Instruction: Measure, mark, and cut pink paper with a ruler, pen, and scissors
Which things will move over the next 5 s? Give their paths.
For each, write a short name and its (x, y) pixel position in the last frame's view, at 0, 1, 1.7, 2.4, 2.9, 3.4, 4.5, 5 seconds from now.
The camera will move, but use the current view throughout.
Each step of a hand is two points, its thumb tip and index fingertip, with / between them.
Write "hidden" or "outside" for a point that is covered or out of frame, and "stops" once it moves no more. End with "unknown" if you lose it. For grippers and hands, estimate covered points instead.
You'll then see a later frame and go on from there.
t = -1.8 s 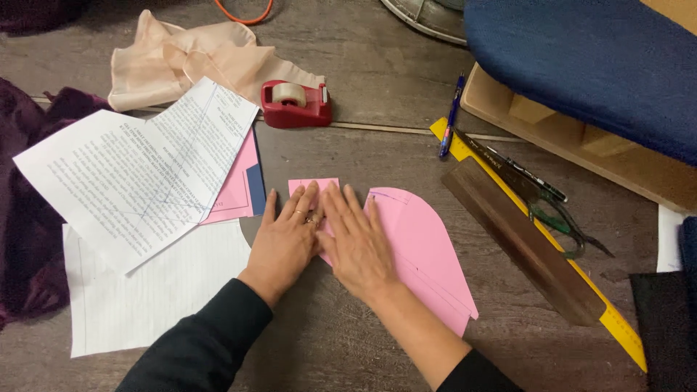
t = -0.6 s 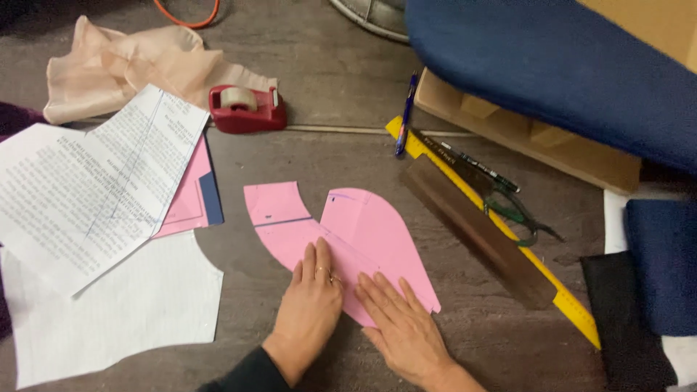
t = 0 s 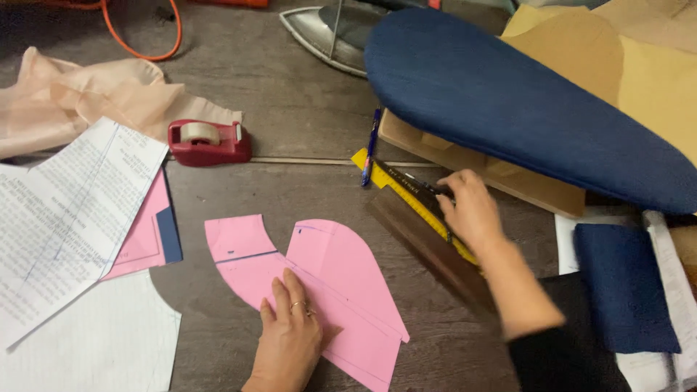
black pen: (431, 188) (364, 266) (338, 273) (360, 281) (368, 282) (346, 264) (397, 295) (397, 293)
pink paper pattern: (321, 289) (317, 289) (314, 284) (316, 281) (317, 281) (315, 280) (316, 274) (316, 273)
left hand: (326, 322)/(296, 301) (339, 325)/(302, 279) (341, 325)/(311, 278) (321, 314)/(318, 279) (340, 325)/(320, 281) (341, 324)/(320, 281) (337, 321)/(327, 284) (334, 337)/(342, 299)
right hand: (438, 198)/(439, 186) (341, 257)/(331, 257) (312, 271)/(305, 262) (332, 279)/(324, 273) (340, 279)/(331, 274) (321, 263)/(310, 259) (369, 290)/(362, 289) (367, 291)/(360, 288)

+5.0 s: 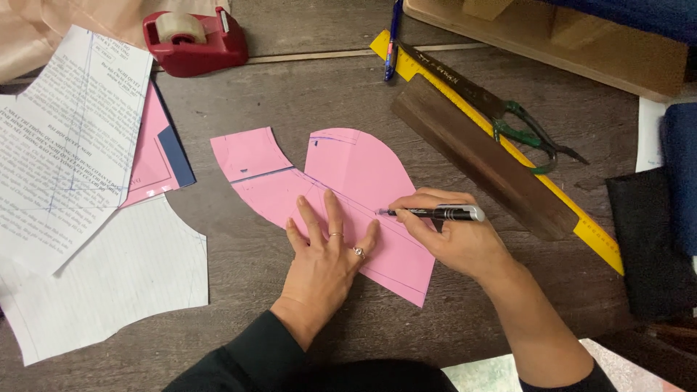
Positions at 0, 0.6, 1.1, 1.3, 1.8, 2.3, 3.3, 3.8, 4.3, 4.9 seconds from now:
black pen: (432, 212) (492, 245) (505, 253) (498, 255) (528, 270) (529, 274) (551, 273) (545, 271) (548, 270) (552, 268)
pink paper pattern: (340, 198) (339, 198) (332, 198) (332, 200) (329, 197) (329, 198) (324, 194) stops
left hand: (365, 262)/(371, 223) (349, 261)/(382, 229) (365, 270)/(393, 239) (374, 272)/(408, 246) (378, 271)/(413, 247) (377, 271)/(420, 247) (370, 260)/(416, 244) (373, 261)/(415, 246) (370, 261)/(416, 244) (373, 262)/(420, 242)
right hand: (397, 213)/(388, 210) (438, 235)/(430, 234) (436, 238)/(428, 235) (428, 236)/(420, 232) (457, 254)/(449, 252) (458, 256)/(451, 251) (467, 253)/(462, 253) (463, 253)/(456, 254) (464, 251)/(459, 252) (468, 249)/(463, 248)

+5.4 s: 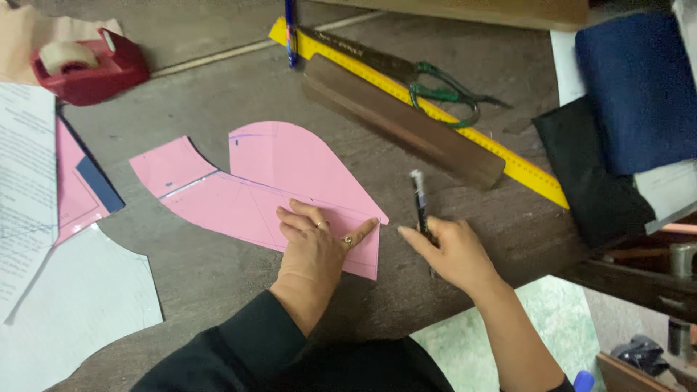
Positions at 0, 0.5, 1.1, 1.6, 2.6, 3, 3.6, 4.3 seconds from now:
black pen: (421, 216) (422, 186) (390, 174) stops
green-handled scissors: (412, 75) (412, 75) (428, 88) (436, 75) (408, 273) (403, 262) (392, 286) (378, 317)
pink paper pattern: (272, 191) (291, 195) (296, 194) (298, 192) (272, 192) (264, 189) (271, 184) (269, 176)
left hand: (332, 245)/(364, 222) (335, 243)/(354, 212) (345, 242)/(357, 212) (347, 245)/(354, 213) (320, 252)/(331, 226) (334, 269)/(330, 229) (325, 246)/(327, 240) (326, 241)/(328, 231)
right hand: (410, 231)/(427, 251) (410, 204)/(440, 203) (464, 116)/(458, 85) (483, 111)/(469, 65) (378, 273)/(385, 279) (374, 263)/(377, 267) unknown

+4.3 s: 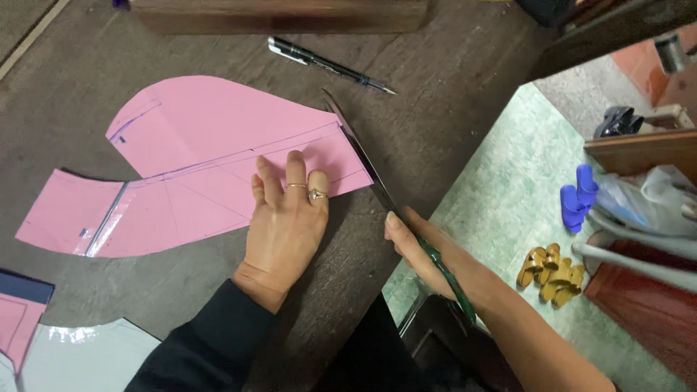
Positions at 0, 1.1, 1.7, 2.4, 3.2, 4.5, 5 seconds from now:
green-handled scissors: (404, 221) (390, 204) (391, 205) (435, 193) (382, 100) (451, 127) (474, 140)
pink paper pattern: (209, 164) (213, 161) (214, 163) (225, 165) (236, 198) (211, 208) (203, 200)
left hand: (311, 190)/(307, 181) (315, 191)/(313, 191) (317, 194)/(314, 191) (320, 201)/(322, 197) (288, 225)/(287, 229) (241, 240)/(179, 221) (310, 231)/(282, 173)
right hand: (387, 223)/(395, 199) (376, 206)/(377, 196) (376, 210)/(360, 198) (410, 192)/(415, 194) (378, 135)/(365, 124) (504, 152)/(456, 132) (486, 128)/(489, 171)

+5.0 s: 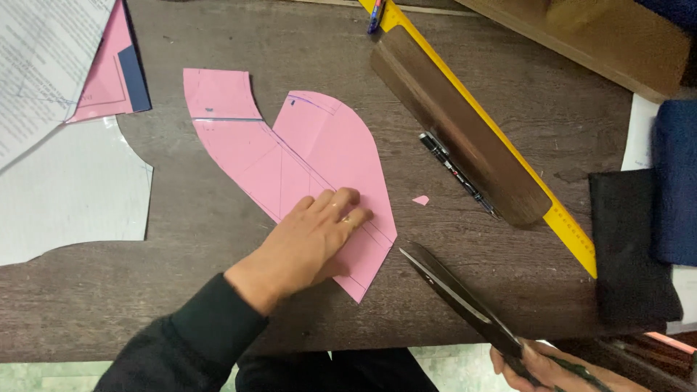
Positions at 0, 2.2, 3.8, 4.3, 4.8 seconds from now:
green-handled scissors: (512, 345) (489, 325) (487, 283) (441, 263) (449, 257)
pink paper pattern: (308, 172) (260, 166) (211, 178) (203, 184) (199, 183)
left hand: (337, 264)/(368, 213) (251, 176)/(281, 159) (232, 228)/(249, 208) (245, 239)/(227, 208) (244, 237)/(218, 207)
right hand: (524, 347)/(492, 377) (508, 343)/(481, 353) (627, 225)/(581, 249) (449, 282)/(422, 274) (452, 269)/(445, 282)

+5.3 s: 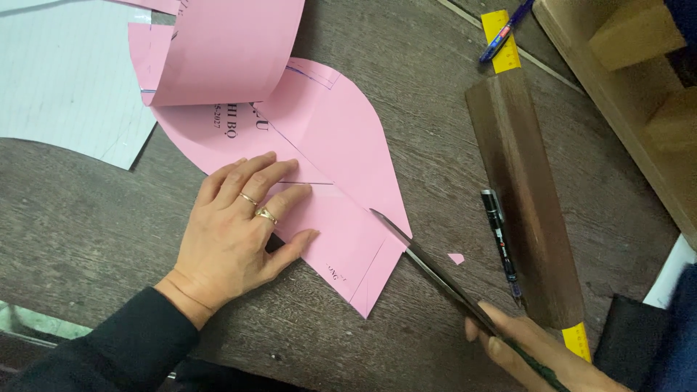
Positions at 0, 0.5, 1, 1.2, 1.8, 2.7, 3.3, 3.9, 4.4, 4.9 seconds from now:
green-handled scissors: (484, 321) (485, 318) (490, 318) (490, 318) (493, 316) (480, 308) (477, 306) (465, 299) (458, 294) (455, 289)
right hand: (486, 340)/(470, 345) (484, 340)/(475, 334) (493, 345)/(481, 301) (489, 341)/(476, 307) (483, 336)/(482, 342) (482, 331)/(471, 290) (478, 337)/(467, 286) (470, 334)/(450, 276) (464, 329)/(444, 274) (479, 344)/(446, 285)

